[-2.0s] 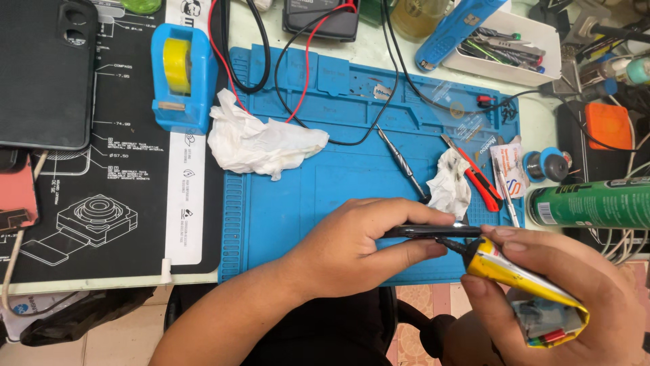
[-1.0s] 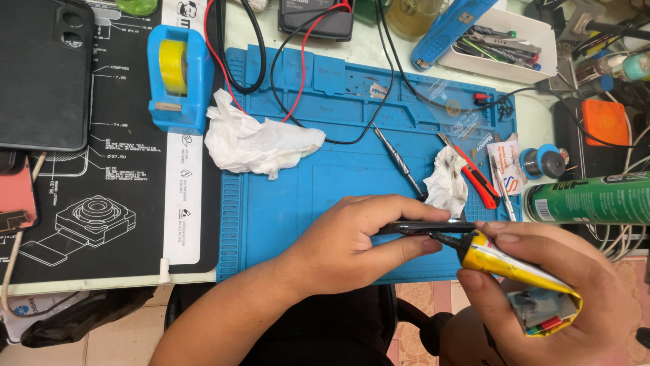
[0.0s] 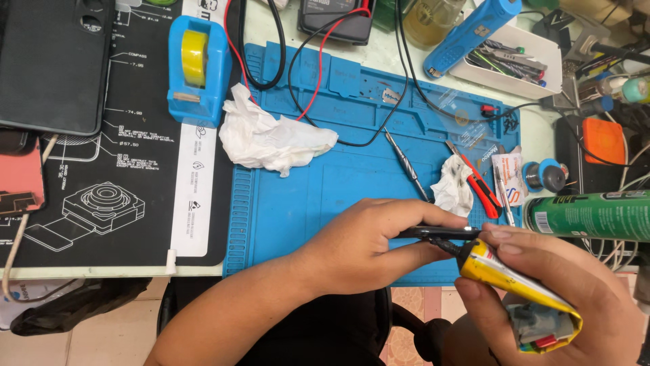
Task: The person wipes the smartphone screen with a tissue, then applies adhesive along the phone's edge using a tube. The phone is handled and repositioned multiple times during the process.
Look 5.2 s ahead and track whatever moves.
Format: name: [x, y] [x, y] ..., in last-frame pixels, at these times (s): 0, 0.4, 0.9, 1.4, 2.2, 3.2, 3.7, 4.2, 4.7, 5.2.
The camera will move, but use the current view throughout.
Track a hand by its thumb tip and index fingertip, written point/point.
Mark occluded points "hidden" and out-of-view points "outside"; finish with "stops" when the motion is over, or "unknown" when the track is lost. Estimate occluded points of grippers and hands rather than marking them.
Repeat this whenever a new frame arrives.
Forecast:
black smartphone: [437, 233] [436, 233] [440, 235] [418, 237] [414, 239] [383, 226] [387, 208] [395, 214] stops
yellow adhesive tube: [515, 285] [509, 282] [585, 280] [538, 278] [536, 295] [545, 253] [539, 246] [524, 258] [520, 256] [523, 263]
left hand: [441, 258]/[460, 224] [440, 257]/[461, 224] [444, 258]/[458, 226] [427, 261]/[435, 230] [420, 257]/[427, 234] [394, 189]/[381, 183] [400, 216]/[391, 198] [403, 233]/[403, 207] stops
right hand: [466, 280]/[513, 244] [462, 281]/[504, 241] [533, 277]/[568, 252] [510, 288]/[524, 267] [487, 283]/[532, 265] [540, 271]/[534, 250] [509, 249]/[532, 230] [477, 250]/[526, 238] [468, 246]/[516, 235] [469, 254]/[518, 245]

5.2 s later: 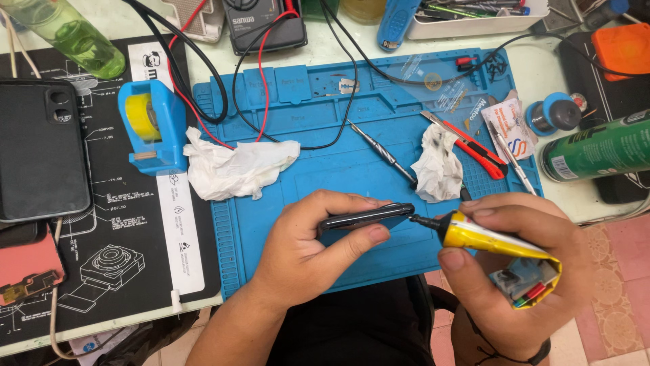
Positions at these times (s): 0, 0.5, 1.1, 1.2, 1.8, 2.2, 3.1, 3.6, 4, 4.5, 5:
black smartphone: [366, 218] [365, 217] [363, 217] [361, 217] [307, 255] [351, 257] [306, 260] [303, 263] [304, 263] [308, 264] [312, 262]
yellow adhesive tube: [500, 242] [499, 239] [499, 236] [495, 233] [492, 247] [493, 270] [386, 287] stops
left hand: [378, 236]/[373, 209] [378, 237]/[373, 211] [374, 237]/[369, 211] [376, 236]/[368, 211] [290, 269]/[280, 226] [323, 275]/[314, 244] [308, 284]/[304, 253] stops
right hand: [443, 243]/[491, 223] [444, 239]/[492, 217] [446, 237]/[497, 216] [445, 235]/[493, 217] [473, 259]/[480, 239] [466, 289]/[480, 252] [358, 284]/[383, 254] [353, 283]/[380, 251] [356, 286]/[382, 253] [357, 282]/[375, 252] [359, 284]/[377, 257]

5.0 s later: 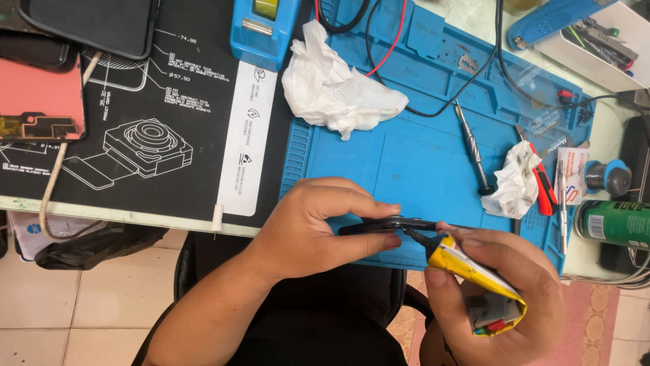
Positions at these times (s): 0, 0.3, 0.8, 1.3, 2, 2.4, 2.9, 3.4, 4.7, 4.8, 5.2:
left hand: [391, 250]/[394, 214] [389, 249]/[392, 214] [385, 249]/[388, 215] [384, 250]/[388, 216] [383, 250]/[387, 218] [380, 250]/[385, 219] [382, 252]/[386, 221] [382, 250]/[385, 220] [371, 249]/[371, 221] [371, 250]/[372, 220] [364, 251]/[368, 220]

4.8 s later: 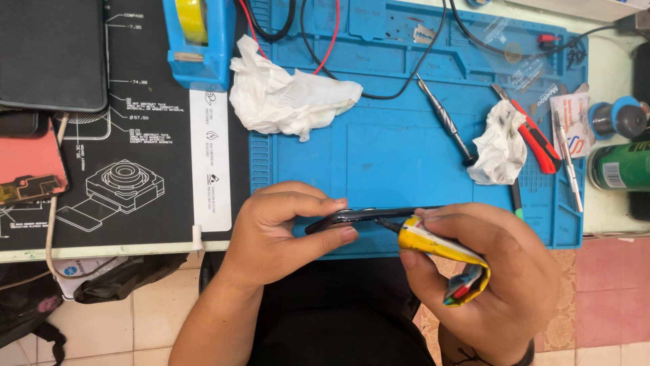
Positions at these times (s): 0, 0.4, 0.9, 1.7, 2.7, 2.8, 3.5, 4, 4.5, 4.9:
left hand: [350, 238]/[343, 208] [344, 240]/[339, 209] [341, 240]/[335, 207] [337, 239]/[331, 208] [327, 237]/[324, 205] [327, 237]/[323, 204] stops

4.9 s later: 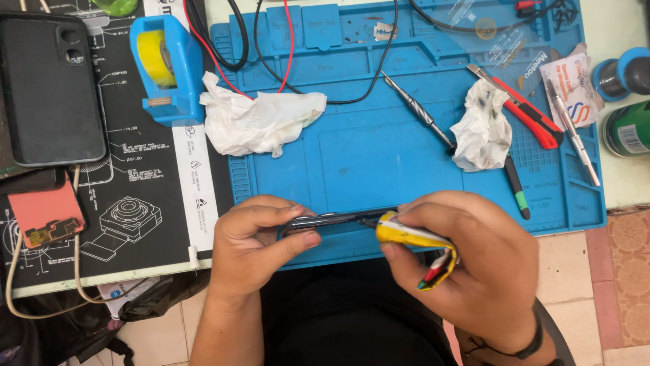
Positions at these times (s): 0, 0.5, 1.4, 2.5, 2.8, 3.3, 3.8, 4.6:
yellow adhesive tube: [416, 237] [402, 236] [419, 234] [430, 231] [434, 231] [430, 230] [442, 228] [442, 227]
left hand: [311, 243]/[299, 212] [312, 243]/[301, 212] [311, 244]/[299, 213] [304, 241]/[291, 211] [303, 241]/[292, 209] [301, 238]/[290, 207] stops
right hand: [388, 237]/[412, 212] [375, 239]/[396, 212] [391, 235]/[415, 210] [401, 231]/[426, 206] [403, 234]/[429, 208] [402, 234]/[427, 208] [408, 231]/[434, 207] [411, 232]/[437, 205]

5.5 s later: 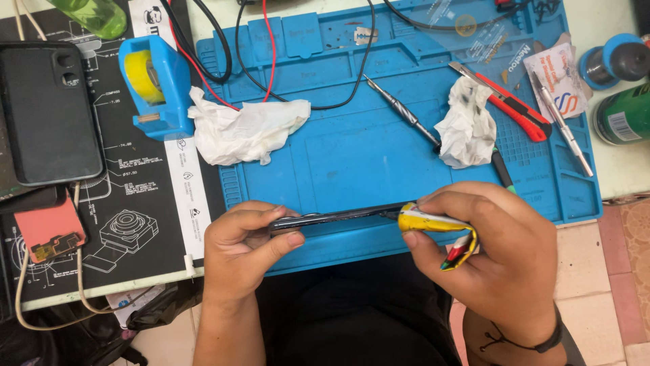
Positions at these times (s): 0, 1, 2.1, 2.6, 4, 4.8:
yellow adhesive tube: [438, 224] [443, 220] [451, 217] [444, 218] [450, 215] [459, 212]
right hand: [406, 230]/[427, 202] [412, 226]/[432, 200] [419, 223]/[440, 198] [419, 224]/[439, 199] [425, 222]/[445, 193] [432, 221]/[453, 193]

